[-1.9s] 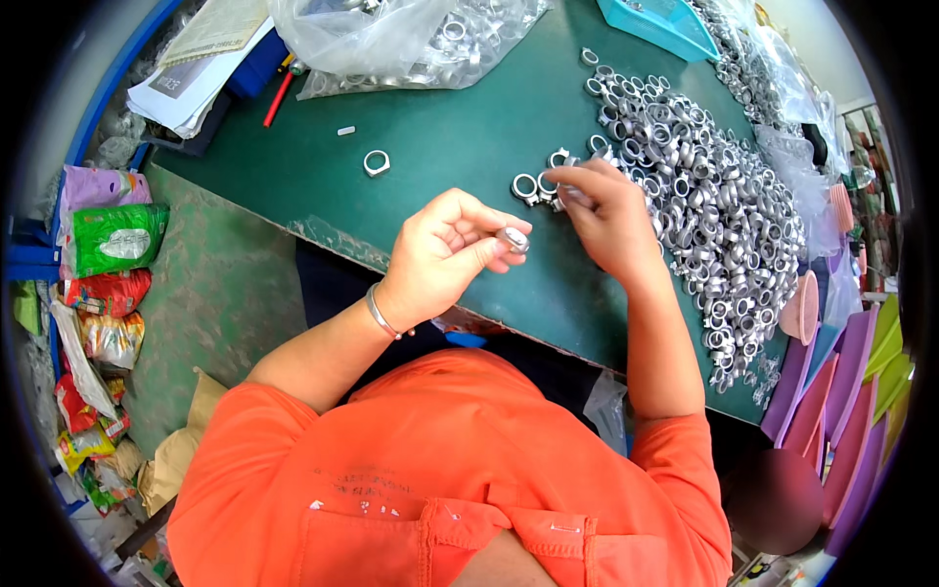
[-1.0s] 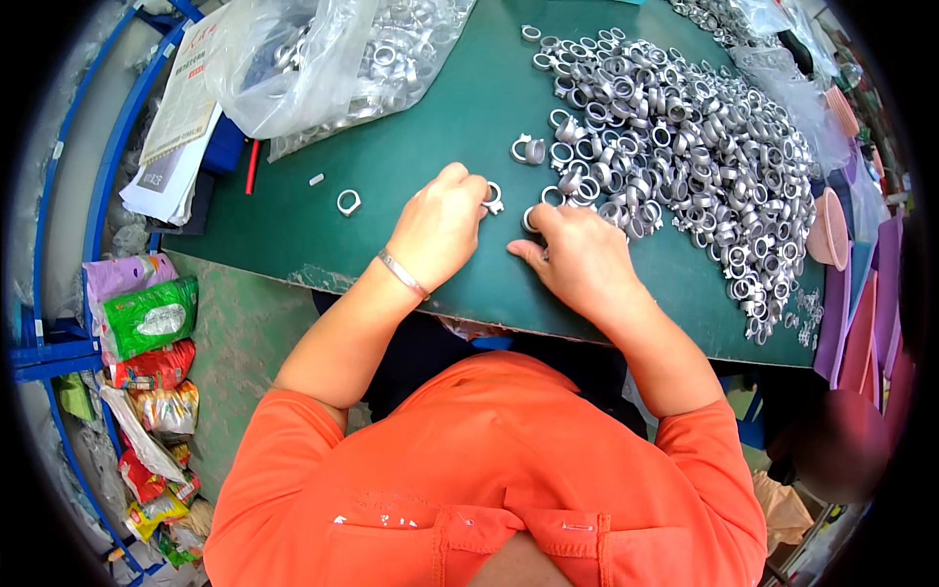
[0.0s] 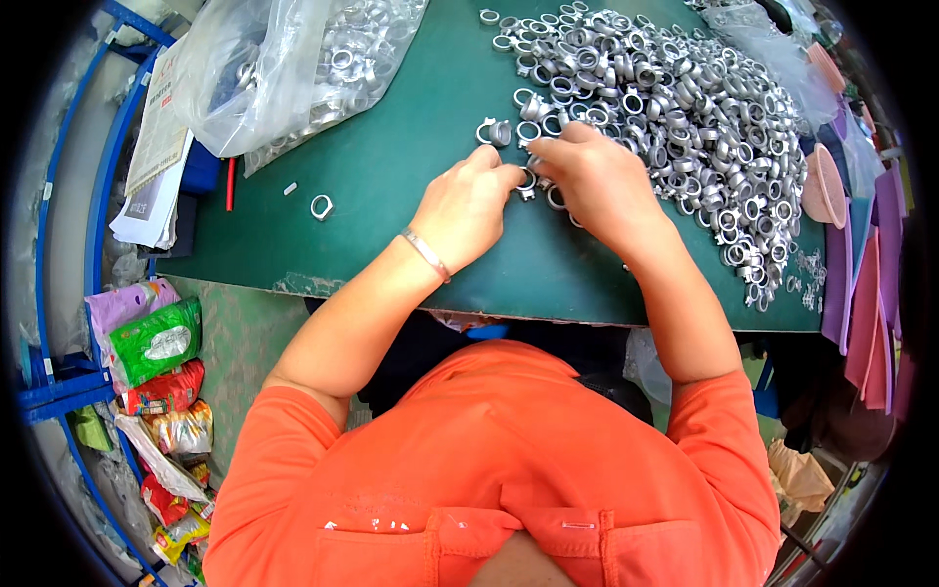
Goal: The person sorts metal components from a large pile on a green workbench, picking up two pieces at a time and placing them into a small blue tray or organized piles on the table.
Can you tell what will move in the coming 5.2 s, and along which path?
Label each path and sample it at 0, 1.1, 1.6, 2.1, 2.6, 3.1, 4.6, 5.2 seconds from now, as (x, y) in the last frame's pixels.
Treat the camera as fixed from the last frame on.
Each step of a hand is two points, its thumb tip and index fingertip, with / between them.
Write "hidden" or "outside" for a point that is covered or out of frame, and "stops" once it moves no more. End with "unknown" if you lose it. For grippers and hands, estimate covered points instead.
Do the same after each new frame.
handful of silver metal rings: hidden (478, 136) (487, 221) (481, 275) (413, 351) hidden hidden hidden
silver metal ring: hidden hidden hidden hidden hidden (520, 250) (506, 297) hidden
silver metal ring: hidden hidden hidden hidden hidden (530, 271) (539, 294) hidden
left hand: (507, 194)/(511, 184) (507, 139)/(488, 146) (489, 217)/(490, 208) (474, 216)/(526, 225) (401, 316)/(425, 314) (492, 264)/(492, 261) (501, 326)/(493, 304) (477, 265)/(478, 255)
right hand: (546, 171)/(543, 156) (577, 184)/(571, 169) (562, 224)/(567, 206) (592, 223)/(593, 170) (603, 170)/(626, 134) (545, 198)/(533, 171) (556, 301)/(554, 272) (544, 290)/(564, 279)

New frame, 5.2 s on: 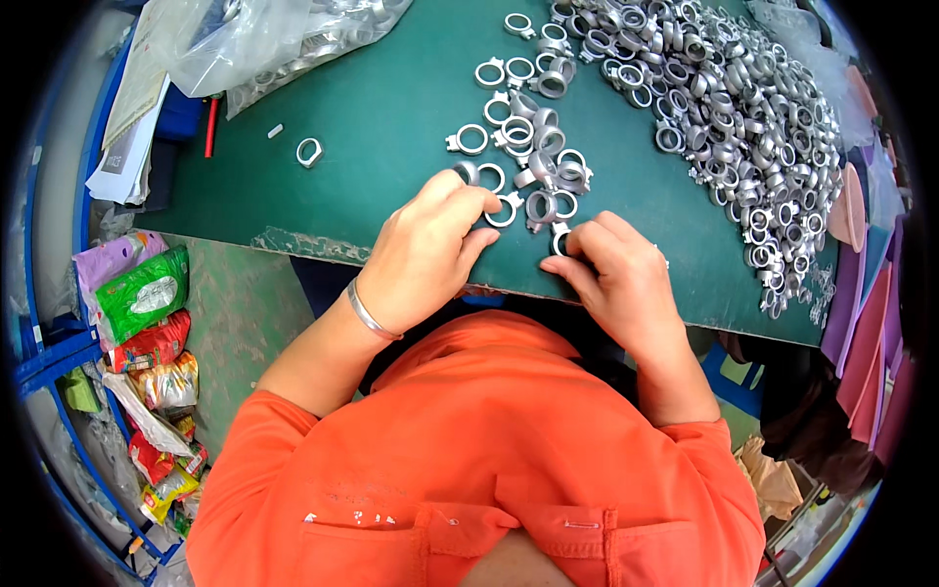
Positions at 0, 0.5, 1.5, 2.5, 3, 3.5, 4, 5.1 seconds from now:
silver metal ring: (500, 210) (501, 260) hidden hidden hidden hidden hidden hidden
silver metal ring: (562, 242) (621, 264) hidden hidden hidden hidden hidden hidden
silver metal ring: (538, 207) (538, 207) (539, 244) hidden hidden hidden hidden hidden
silver metal ring: (562, 204) (562, 204) (641, 245) hidden hidden hidden hidden hidden
silver metal ring: hidden hidden hidden (578, 193) (578, 193) (579, 199) (603, 219) hidden
silver metal ring: hidden hidden hidden (551, 205) (551, 205) (551, 205) (551, 205) (531, 255)
silver metal ring: hidden hidden hidden (574, 164) (574, 164) (574, 164) (574, 164) (635, 215)
left hand: (486, 230)/(489, 218) (473, 259)/(481, 245) (514, 220)/(542, 215) (541, 227)/(548, 211) (551, 243)/(573, 294) (456, 275)/(483, 294) (491, 262)/(500, 269) (510, 246)/(542, 218)
right hand: (559, 265)/(583, 256) (625, 268)/(603, 253) (634, 247)/(618, 224) (622, 211)/(611, 208) (623, 241)/(605, 254) (586, 213)/(584, 190) (609, 224)/(618, 205) (635, 209)/(612, 181)

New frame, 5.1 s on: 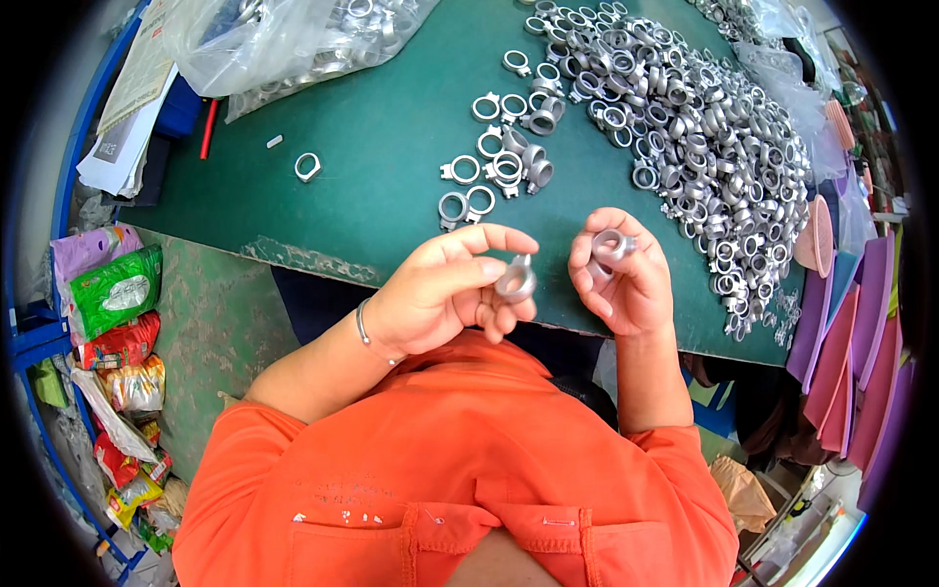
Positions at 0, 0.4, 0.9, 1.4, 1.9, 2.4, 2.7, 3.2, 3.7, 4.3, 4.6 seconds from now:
silver metal ring: hidden hidden hidden (552, 188) (554, 193) (612, 163) hidden hidden hidden hidden hidden
silver metal ring: hidden hidden hidden hidden hidden hidden hidden (459, 239) (459, 239) (455, 229) (443, 216)
silver metal ring: hidden hidden hidden hidden hidden hidden hidden (477, 208) (508, 255) (579, 207) hidden
left hand: (498, 270)/(526, 246) (510, 179)/(503, 170) (498, 218)/(495, 207) (453, 195)/(475, 179) (519, 200)/(516, 177) (507, 178)/(518, 170) (501, 190)/(527, 186) (418, 288)/(444, 305) (471, 339)/(480, 317) (456, 217)/(460, 204) (453, 201)/(451, 195)
right hand: (610, 241)/(590, 215) (552, 185)/(546, 158) (551, 197)/(552, 180) (601, 179)/(589, 163) (553, 212)/(558, 176) (632, 154)/(601, 135) (643, 162)/(619, 186) (518, 248)/(494, 225) (518, 268)/(524, 260) (546, 207)/(547, 198) (506, 159)/(531, 157)

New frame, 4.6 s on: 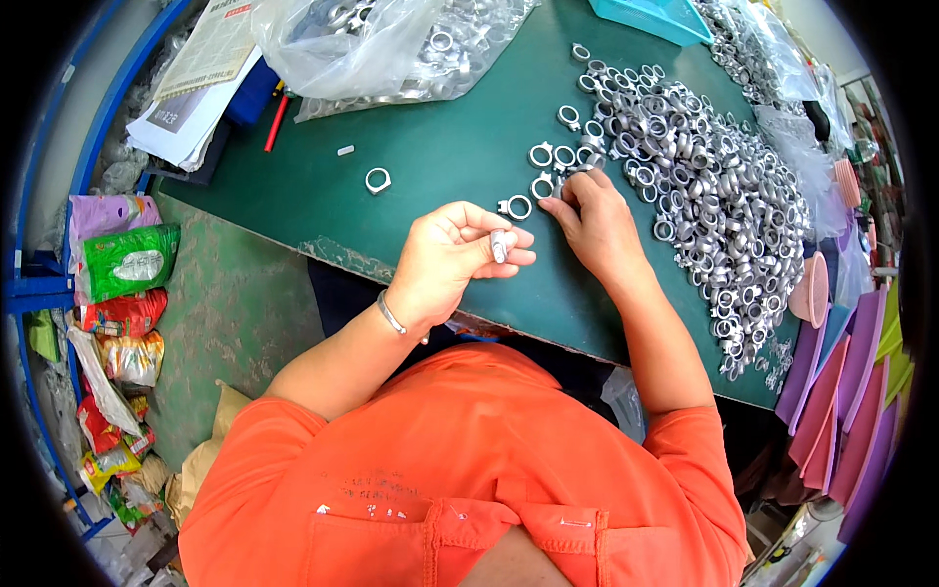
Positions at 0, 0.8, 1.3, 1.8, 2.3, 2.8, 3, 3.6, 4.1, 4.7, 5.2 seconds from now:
silver metal ring: (516, 207) (518, 206) (526, 232) hidden hidden hidden hidden hidden hidden hidden hidden
silver metal ring: (543, 186) (543, 186) (567, 237) hidden hidden hidden hidden hidden hidden hidden hidden
silver metal ring: hidden hidden hidden hidden hidden (518, 217) (516, 220) (527, 239) stops
silver metal ring: hidden hidden hidden hidden hidden (615, 232) (615, 232) (615, 232) (615, 232) (605, 257) (616, 283)
left hand: (509, 234)/(507, 228) (518, 223)/(507, 212) (523, 246)/(518, 226) (521, 161)/(545, 160) (546, 185)/(562, 174) (500, 196)/(498, 188) (522, 228)/(512, 201) (532, 250)/(530, 231) (553, 258)/(569, 292) (410, 304)/(430, 311) (466, 259)/(468, 265)
right hand: (550, 202)/(571, 202) (558, 212)/(555, 207) (571, 251)/(575, 244) (609, 187)/(602, 171) (579, 204)/(569, 185) (608, 256)/(610, 254) (593, 275)/(599, 270) (602, 278)/(606, 257) (598, 280)/(587, 263) (605, 274)/(618, 265) (636, 281)/(618, 261)

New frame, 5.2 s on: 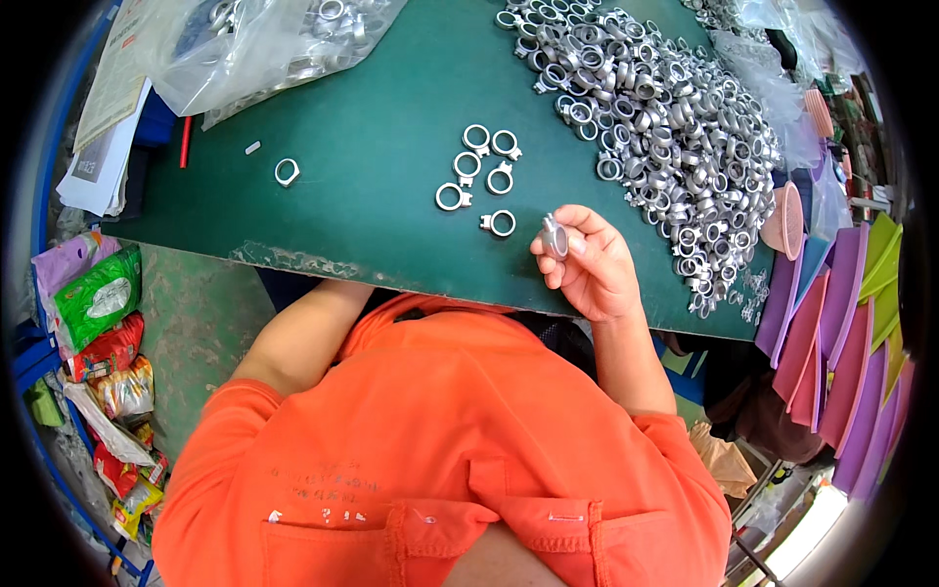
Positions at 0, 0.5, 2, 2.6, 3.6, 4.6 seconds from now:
silver metal ring: (499, 179) (499, 179) (545, 215) hidden hidden hidden
silver metal ring: (467, 166) (467, 166) (452, 190) (456, 185) (461, 184) (431, 179)
silver metal ring: (505, 144) (505, 144) (505, 144) (507, 143) (521, 166) hidden
left hand: (408, 221)/(412, 226) (400, 314)/(398, 301) (445, 197)/(446, 184) (436, 187)/(461, 166) (449, 185)/(455, 166) (450, 196)/(447, 162)
right hand: (577, 233)/(555, 212) (497, 239)/(501, 210) (544, 225)/(535, 209) (498, 150)/(514, 137) (517, 168)/(521, 158) (465, 154)/(472, 126)

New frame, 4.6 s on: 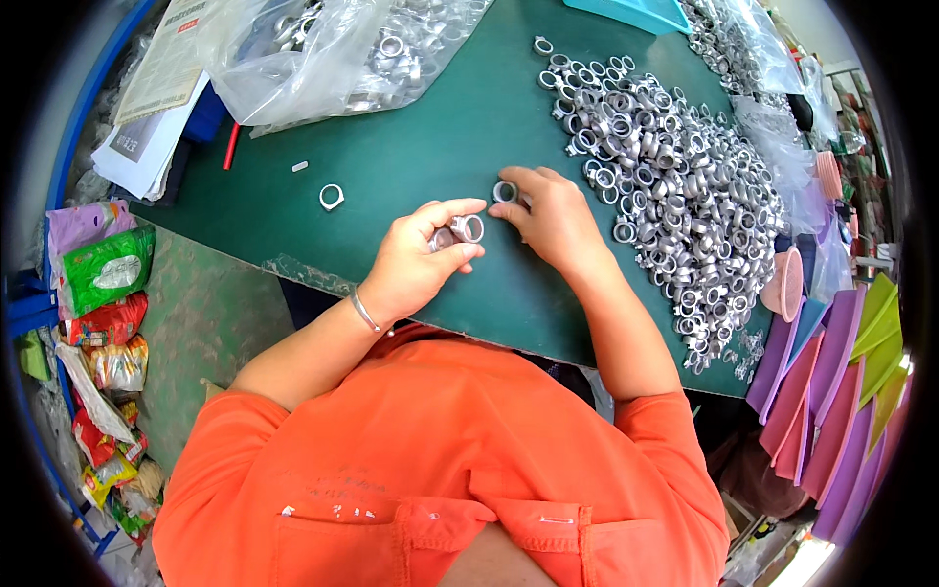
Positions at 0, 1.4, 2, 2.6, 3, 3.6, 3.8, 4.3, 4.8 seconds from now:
silver metal ring: hidden hidden hidden (543, 292) (523, 274) (563, 295) hidden hidden hidden
left hand: (481, 245)/(482, 212) (327, 329)/(347, 328) (440, 272)/(444, 270) (438, 314)/(445, 303) (471, 298)/(470, 288) (455, 288)/(471, 265) (468, 274)/(477, 274) unknown
right hand: (498, 205)/(506, 179) (591, 65)/(619, 76) (527, 166)/(539, 138) (567, 273)/(572, 257) (521, 292)/(531, 282) (560, 308)/(556, 274) (545, 267)/(550, 249) (575, 292)/(583, 282) (547, 304)/(557, 288)

